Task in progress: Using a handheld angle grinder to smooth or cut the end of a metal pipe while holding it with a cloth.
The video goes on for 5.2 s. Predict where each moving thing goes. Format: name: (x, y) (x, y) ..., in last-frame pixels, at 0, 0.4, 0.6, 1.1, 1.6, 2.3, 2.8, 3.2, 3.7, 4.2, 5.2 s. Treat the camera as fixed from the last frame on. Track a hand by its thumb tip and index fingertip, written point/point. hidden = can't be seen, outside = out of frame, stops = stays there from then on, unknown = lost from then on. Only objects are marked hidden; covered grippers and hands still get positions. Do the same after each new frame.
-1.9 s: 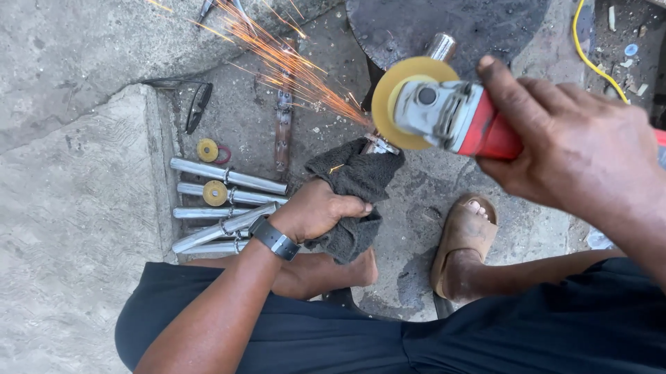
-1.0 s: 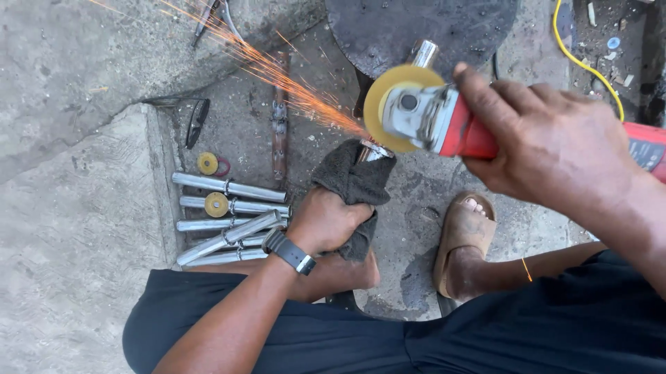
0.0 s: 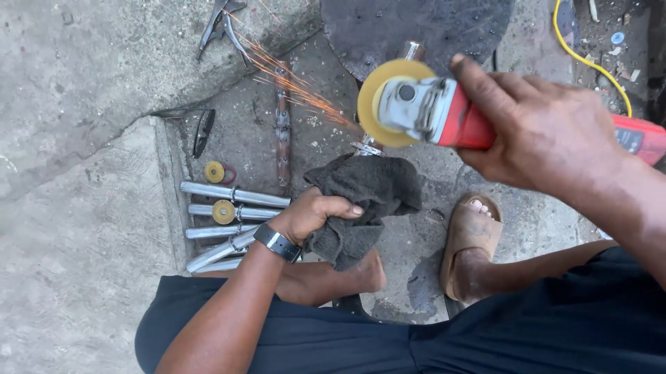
red angle grinder with yellow disc: (456, 115) (445, 123) (446, 118) (456, 116) (457, 97) (467, 70) (455, 92) (475, 60) (448, 91) (434, 122) (482, 35)
left hand: (357, 211)/(361, 209) (361, 211)/(362, 211) (361, 212)/(363, 212) (341, 220)/(349, 214) (345, 207)/(353, 204) (351, 201)/(358, 195) (363, 202)/(367, 202) (350, 201)/(359, 196) (342, 205)/(355, 198) (348, 196)/(358, 192) (346, 209)/(359, 201)
right hand: (466, 144)/(467, 55) (457, 147)/(449, 60) (460, 143)/(453, 57) (463, 139)/(463, 54) (463, 127)/(465, 40) (471, 107)/(476, 9) (465, 127)/(463, 34) (475, 103)/outside (456, 124)/(455, 30) (453, 141)/(437, 57) (479, 84)/outside

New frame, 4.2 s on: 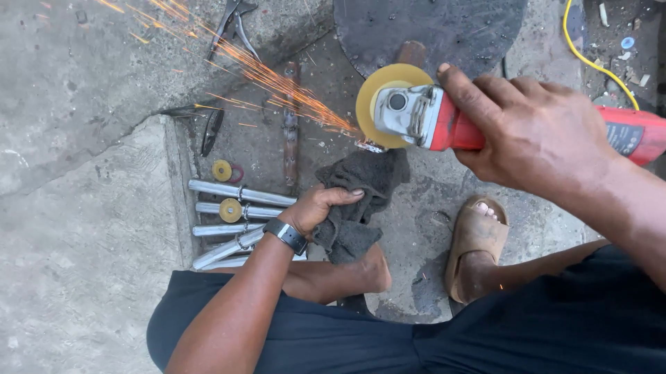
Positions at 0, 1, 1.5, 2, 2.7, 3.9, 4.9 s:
red angle grinder with yellow disc: (445, 122) (495, 36) (485, 60) (469, 85) (498, 57) (504, 199) (494, 175)
metal pipe with welded collar: (370, 146) (374, 144) (373, 145) (373, 146) (376, 145) (417, 153) (418, 96)
dark grey cloth: (362, 183) (360, 182) (360, 183) (359, 183) (360, 180) (412, 189) (412, 187)
left hand: (356, 195)/(365, 191) (353, 207)/(367, 200) (350, 210)/(366, 201) (365, 199)/(368, 199) (372, 197)/(373, 200) (462, 188)/(447, 166) (448, 189)/(435, 167)
right hand: (463, 141)/(451, 57) (491, 85)/outside (485, 98)/outside (475, 118)/(481, 25) (500, 91)/outside (482, 220)/(539, 155) (474, 201)/(522, 126)

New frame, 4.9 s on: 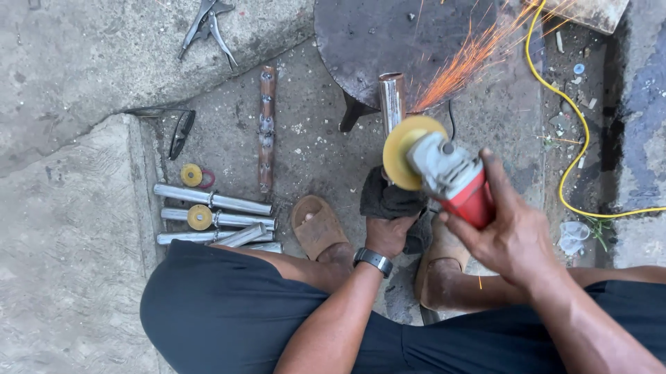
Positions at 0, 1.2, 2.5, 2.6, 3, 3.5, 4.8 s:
red angle grinder with yellow disc: (464, 192) (461, 179) (461, 177) (450, 207) (454, 195) (453, 207) (451, 192)
metal pipe with welded collar: (393, 112) (391, 176) (394, 171) (392, 113) (399, 99) (385, 119) (393, 98)
left hand: (421, 203)/(409, 181) (418, 213)/(408, 185) (424, 211)/(410, 184) (424, 211)/(409, 184) (425, 211)/(411, 185) (413, 214)/(404, 187) (405, 214)/(396, 195)
right hand: (446, 217)/(490, 148) (441, 207)/(485, 134) (437, 204)/(486, 134) (434, 230)/(469, 162) (436, 220)/(477, 152) (433, 229)/(474, 160) (432, 219)/(473, 149)

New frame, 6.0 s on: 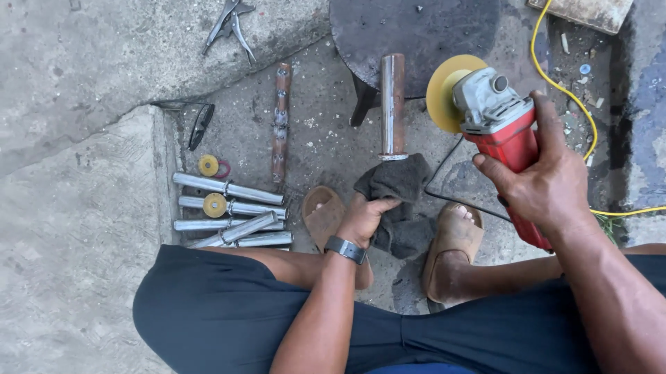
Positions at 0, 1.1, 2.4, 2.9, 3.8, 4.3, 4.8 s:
red angle grinder with yellow disc: (504, 135) (470, 69) (432, 103) (416, 124) (449, 72) (438, 74) (421, 109)
metal pipe with welded collar: (393, 151) (350, 137) stops
dark grey cloth: (398, 188) (331, 175) (334, 177) (334, 181) (340, 181) (339, 181) (335, 178)
left hand: (399, 196)/(399, 181) (340, 197)/(328, 195) (336, 198)/(323, 197) (336, 198)/(328, 197) (337, 199)/(344, 191) (334, 198)/(341, 190) (338, 199)/(331, 198)
right hand: (482, 158)/(539, 92) (455, 109)/(486, 11) (433, 139)/(445, 47) (422, 154)/(425, 67) (438, 114)/(461, 22) (432, 116)/(452, 25) (425, 142)/(430, 61)

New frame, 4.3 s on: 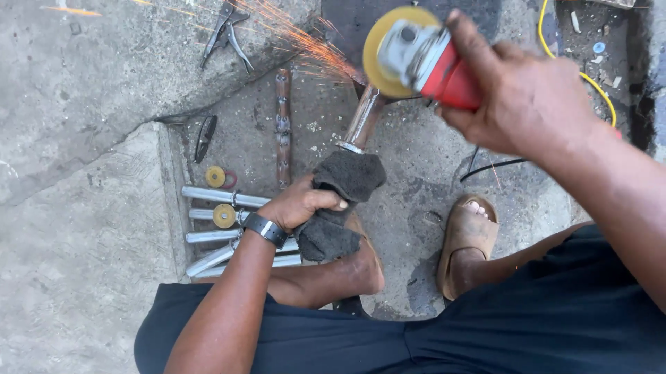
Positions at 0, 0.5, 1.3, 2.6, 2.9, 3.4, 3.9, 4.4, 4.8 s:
red angle grinder with yellow disc: (443, 71) (427, 108) (430, 94) (408, 118) (421, 98) (531, 41) (505, 62) (435, 104) (439, 93)
dark grey cloth: (347, 186) (343, 183) (347, 185) (346, 190) (345, 186) (338, 182) (342, 188) (343, 211) (340, 217)
left hand: (343, 204)/(350, 194) (347, 204)/(339, 203) (345, 202)/(352, 192) (334, 202)/(346, 197) (334, 196)/(347, 189) (324, 175)/(315, 158) (332, 192)/(338, 187) (342, 199)/(349, 196) (353, 201)/(353, 192)
right hand: (439, 115)/(456, 17) (434, 142)/(434, 57) (429, 132)/(438, 40) (419, 147)/(416, 64) (423, 134)/(430, 39) (500, 83)/outside (485, 103)/outside (434, 141)/(445, 49) (441, 136)/(450, 40)

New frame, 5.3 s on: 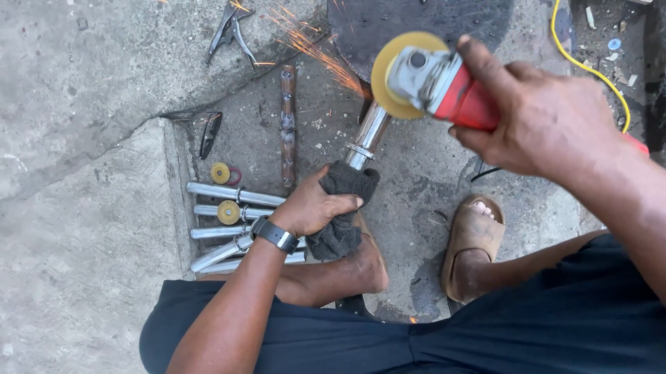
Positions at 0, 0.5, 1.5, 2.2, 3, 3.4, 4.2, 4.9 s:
red angle grinder with yellow disc: (456, 93) (466, 73) (486, 67) (521, 70) (494, 70) (505, 62) (481, 71) (447, 108)
metal pipe with welded collar: (363, 146) (363, 145) (364, 146) (370, 150) (368, 156) (367, 160) (361, 150) (362, 148)
dark grey cloth: (347, 189) (344, 185) (356, 183) (366, 194) (359, 191) (354, 191) (351, 194) (347, 188)
left hand: (339, 203)/(361, 205) (359, 198)/(324, 160) (363, 189)/(329, 161) (367, 204)/(336, 167) (362, 203)/(334, 166) (361, 206)/(331, 171) (353, 204)/(356, 202) (357, 203)/(348, 186)
right hand: (460, 132)/(471, 30) (463, 117)/(480, 16) (475, 111)/(505, 10) (498, 110)/(542, 13) (484, 110)/(516, 10) (492, 101)/outside (469, 114)/(496, 16) (452, 148)/(461, 54)

